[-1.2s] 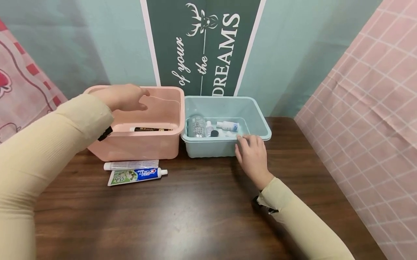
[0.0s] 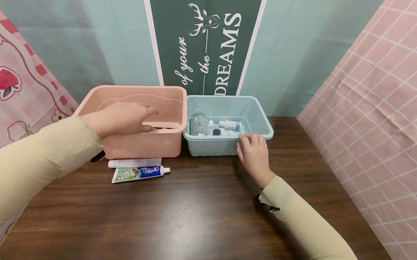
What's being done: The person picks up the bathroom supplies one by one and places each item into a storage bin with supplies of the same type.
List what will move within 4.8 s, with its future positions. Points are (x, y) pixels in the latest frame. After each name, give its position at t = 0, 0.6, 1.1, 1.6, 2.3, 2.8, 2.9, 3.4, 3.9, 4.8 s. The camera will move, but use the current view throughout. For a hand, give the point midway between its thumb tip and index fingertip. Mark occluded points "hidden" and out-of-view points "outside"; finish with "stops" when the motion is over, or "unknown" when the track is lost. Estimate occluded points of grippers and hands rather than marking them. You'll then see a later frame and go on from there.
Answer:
left hand: (157, 122) (155, 130) (156, 147) (154, 159) (151, 170) (147, 175) (147, 176) (147, 178) (145, 182) (145, 171)

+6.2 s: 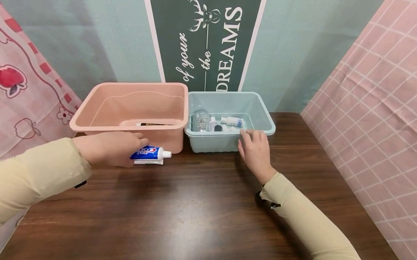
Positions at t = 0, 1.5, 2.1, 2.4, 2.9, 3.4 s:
blue and green toothpaste tube: (137, 153) (130, 130) (134, 121) (139, 118) (143, 113) (146, 108)
left hand: (143, 158) (135, 135) (140, 125) (142, 123) (144, 118) (149, 111)

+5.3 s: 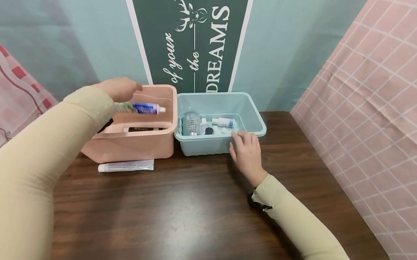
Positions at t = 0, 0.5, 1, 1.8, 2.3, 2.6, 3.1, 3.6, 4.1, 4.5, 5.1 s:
blue and green toothpaste tube: (139, 108) (142, 125) stops
left hand: (139, 93) (131, 91) (131, 95) (124, 104) (122, 112) (125, 118) (132, 127) (126, 134) (121, 146) (126, 156) (129, 169)

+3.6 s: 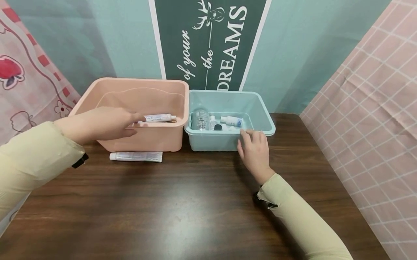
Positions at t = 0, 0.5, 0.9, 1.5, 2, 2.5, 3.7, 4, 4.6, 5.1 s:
white toothpaste tube: (136, 157) (136, 157) (136, 157) (136, 157) (139, 157) (140, 164) (137, 153) (134, 150) (130, 139) (128, 129)
left hand: (142, 128) (137, 139) (141, 149) (142, 162) (138, 163) (140, 166) (136, 155) (131, 152) (127, 140) (124, 133)

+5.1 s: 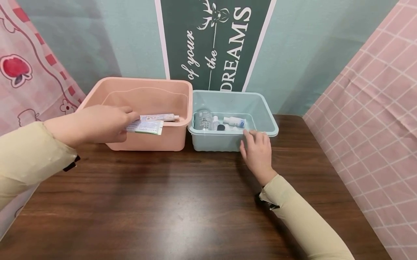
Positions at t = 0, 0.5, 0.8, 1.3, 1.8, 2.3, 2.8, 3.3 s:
white toothpaste tube: (133, 126) (135, 112) (136, 105) (142, 102) (141, 109) (140, 117) (140, 117) hidden
left hand: (129, 128) (134, 115) (136, 109) (142, 105) (141, 90) (146, 90) (146, 100) unknown

